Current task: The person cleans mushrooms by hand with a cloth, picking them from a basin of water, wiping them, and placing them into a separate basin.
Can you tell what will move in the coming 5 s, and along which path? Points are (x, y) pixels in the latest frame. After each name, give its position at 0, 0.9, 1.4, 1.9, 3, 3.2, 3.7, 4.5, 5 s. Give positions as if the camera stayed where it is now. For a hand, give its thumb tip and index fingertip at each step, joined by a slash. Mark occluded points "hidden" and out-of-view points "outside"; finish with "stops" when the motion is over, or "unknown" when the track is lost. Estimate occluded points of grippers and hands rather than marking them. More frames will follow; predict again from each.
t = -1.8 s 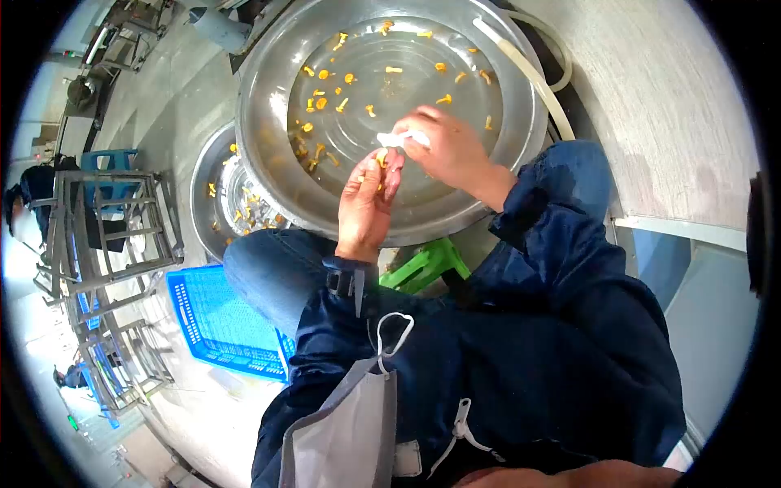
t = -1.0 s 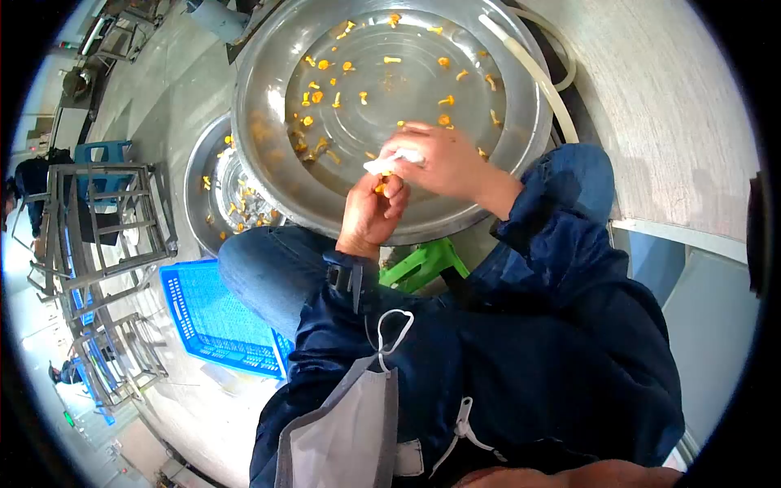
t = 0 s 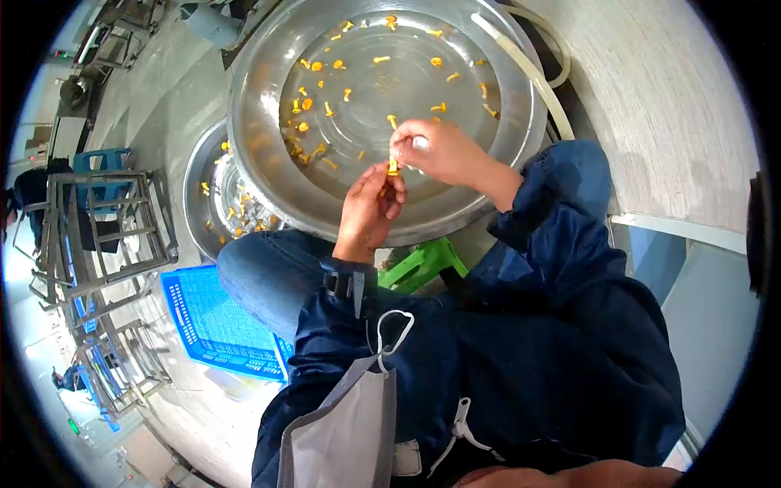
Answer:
white cloth: (412, 144) (473, 65) (455, 90) (394, 169) (386, 152) (420, 118) (397, 150) (418, 114) (423, 119)
small yellow mushrooms: (393, 167) (408, 142) (414, 131) (374, 184) (381, 165) (383, 162) (381, 182) (345, 153) hidden
left hand: (378, 165)/(396, 165) (386, 122)/(390, 132) (424, 137)/(426, 142) (398, 177)/(395, 183) (391, 167)/(390, 151) (390, 163)/(397, 155) (373, 157)/(387, 165) (339, 146)/(358, 138) (206, 207)/(215, 205)
right hand: (398, 147)/(395, 143) (460, 56)/(457, 49) (442, 92)/(438, 86) (398, 160)/(391, 156) (390, 145)/(387, 140) (404, 120)/(399, 115) (388, 147)/(380, 140) (412, 115)/(410, 110) (416, 121)/(415, 115)

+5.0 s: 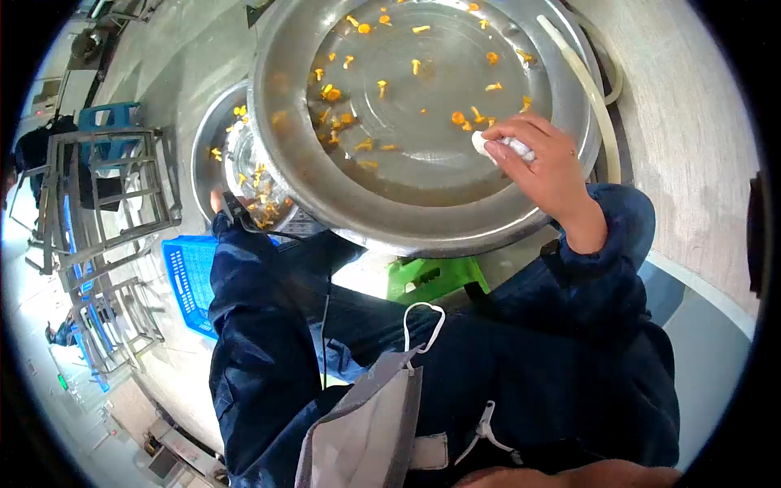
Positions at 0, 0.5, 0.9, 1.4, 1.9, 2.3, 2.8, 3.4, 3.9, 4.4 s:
white cloth: (502, 146) (504, 140) (480, 163) (457, 189) (473, 165) (449, 188) (488, 144) (471, 149) (436, 173) (449, 177)
yellow chanterelle mushroom: hidden hidden (446, 155) (437, 161) (427, 167) (426, 163) (437, 169) (426, 166) (425, 153) (425, 154)
left hand: (217, 178)/(226, 176) (376, 158)/(380, 151) (441, 154)/(447, 139) (434, 183)/(433, 168) (419, 172)/(415, 161) (425, 173)/(423, 147) (424, 171)/(436, 164) (412, 158)/(431, 158) (407, 159)/(425, 155) (409, 162)/(425, 153)
right hand: (494, 148)/(493, 138) (497, 144)/(498, 132) (477, 162)/(476, 150) (451, 196)/(450, 180) (466, 170)/(467, 162) (453, 189)/(451, 175) (482, 142)/(475, 132) (468, 152)/(461, 137) (447, 179)/(439, 171) (448, 184)/(441, 174)

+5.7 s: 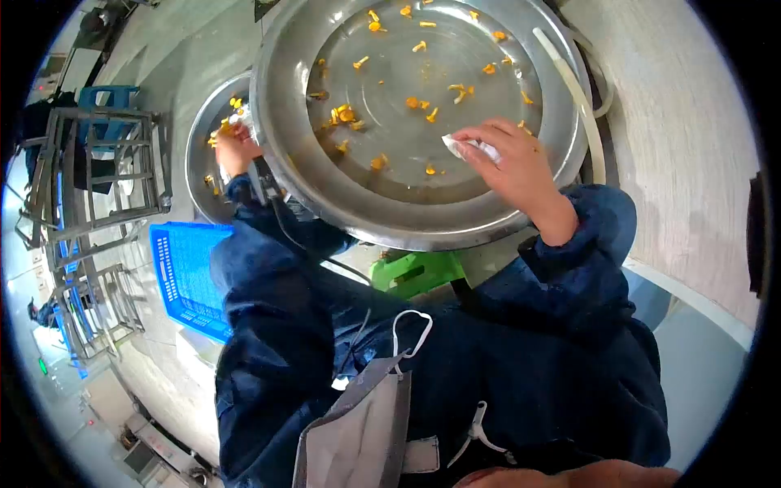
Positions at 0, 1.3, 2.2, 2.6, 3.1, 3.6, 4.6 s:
white cloth: (470, 148) (457, 178) (444, 163) (446, 162) (448, 163) (439, 168) (430, 167)
yellow mushroom with curved stem: hidden (426, 180) (421, 172) (418, 167) (415, 162) (422, 169) (411, 170)
left hand: (238, 129)/(241, 128) (442, 181)/(448, 166) (433, 180)/(437, 164) (430, 177)/(434, 159) (426, 172)/(427, 152) (431, 174)/(437, 163) (419, 174)/(421, 165)
right hand: (465, 148)/(464, 140) (457, 184)/(453, 171) (441, 170)/(445, 158) (444, 164)/(446, 157) (442, 166)/(446, 159) (437, 173)/(429, 155) (422, 162)/(426, 145)

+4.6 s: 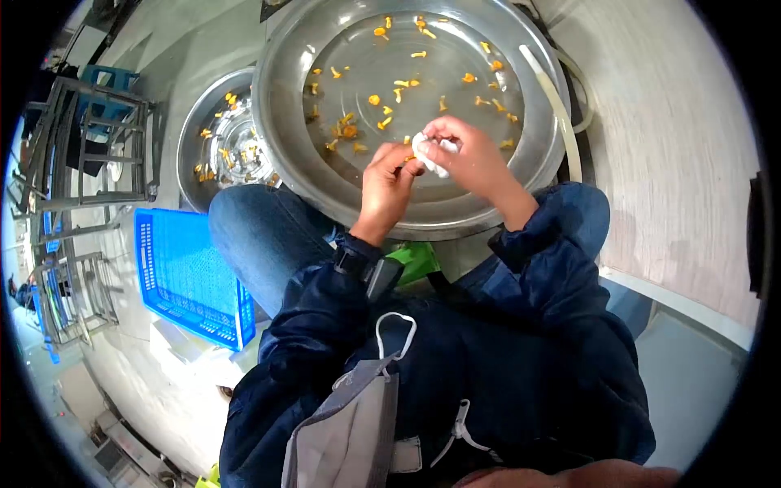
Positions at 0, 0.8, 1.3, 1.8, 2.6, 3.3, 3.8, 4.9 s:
white cloth: (431, 152) (425, 150) (503, 106) (517, 103) (459, 147) (446, 144) (447, 149) (453, 141)
small yellow mushrooms: hidden hidden hidden hidden (436, 131) (420, 157) (413, 142) (431, 157)
left hand: (419, 162)/(421, 153) (402, 146)/(408, 147) (386, 165)/(384, 165) (397, 122)/(395, 129) (425, 133)/(431, 119) (415, 148)/(423, 134) (423, 143)/(427, 122) (426, 143)/(434, 130)
right hand: (425, 146)/(428, 133) (424, 148)/(427, 139) (490, 105)/(496, 98) (506, 102)/(509, 92) (457, 145)/(458, 140) (447, 133)/(447, 128) (444, 141)/(441, 136) (451, 144)/(448, 138)

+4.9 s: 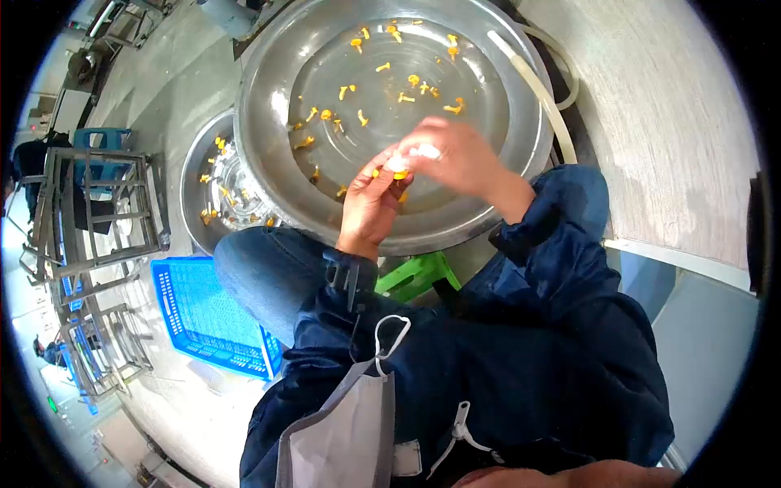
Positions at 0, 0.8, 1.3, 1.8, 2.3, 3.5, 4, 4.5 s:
white cloth: (410, 156) (423, 143) (426, 133) (411, 157) (446, 124) (444, 140) (470, 121) (459, 115)
small yellow mushrooms: (397, 174) (410, 174) (400, 169) (402, 177) (380, 149) (417, 171) (360, 168) hidden
left hand: (388, 163)/(396, 146) (400, 165)/(411, 155) (389, 165)/(403, 153) (390, 169)/(402, 160) (367, 142)/(375, 136) (413, 153)/(422, 146) (351, 150)/(347, 129) (213, 196)/(222, 197)
right hand: (407, 160)/(405, 154) (418, 147)/(421, 143) (419, 134)/(421, 131) (411, 150)/(410, 145) (440, 122)/(441, 118) (444, 139)/(443, 134) (465, 116)/(468, 108) (453, 116)/(455, 108)

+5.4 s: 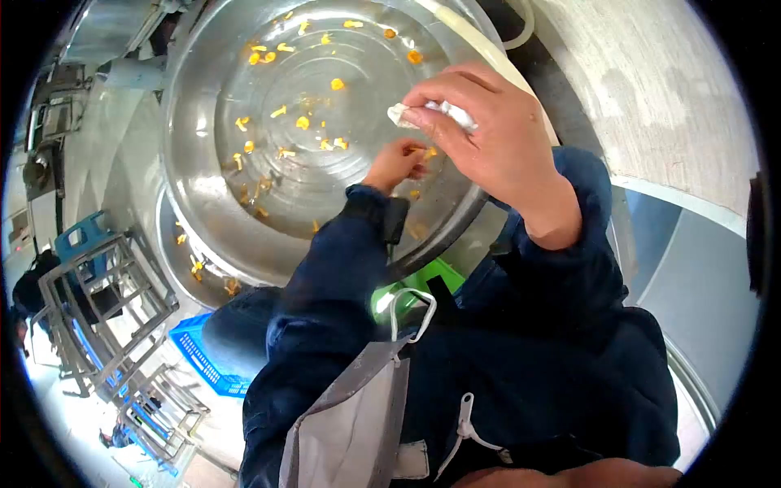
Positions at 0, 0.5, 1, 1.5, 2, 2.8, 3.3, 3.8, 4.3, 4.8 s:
white cloth: (433, 116) (326, 238) (328, 251) (327, 230) (327, 209) (323, 235) (320, 232) (324, 221) (370, 160) (349, 206)
round-capped yellow mushroom: (428, 154) (284, 357) (281, 372) (274, 341) (247, 337) (262, 381) (275, 373) (276, 368) hidden hidden
left hand: (422, 148)/(425, 146) (332, 241)/(327, 216) (332, 249)/(318, 228) (331, 239)/(318, 219) (304, 232)/(299, 212) (306, 248)/(301, 236) (328, 243)/(297, 219) (335, 241)/(284, 205) (392, 169)/(391, 164) (357, 210)/(365, 196)
right hand: (418, 117)/(420, 104) (321, 242)/(323, 228) (321, 259)/(323, 244) (326, 245)/(323, 238) (318, 215)/(324, 201) (313, 237)/(320, 219) (313, 231)/(320, 212) (320, 225)/(323, 207) (355, 168)/(361, 150) (342, 213)/(343, 197)

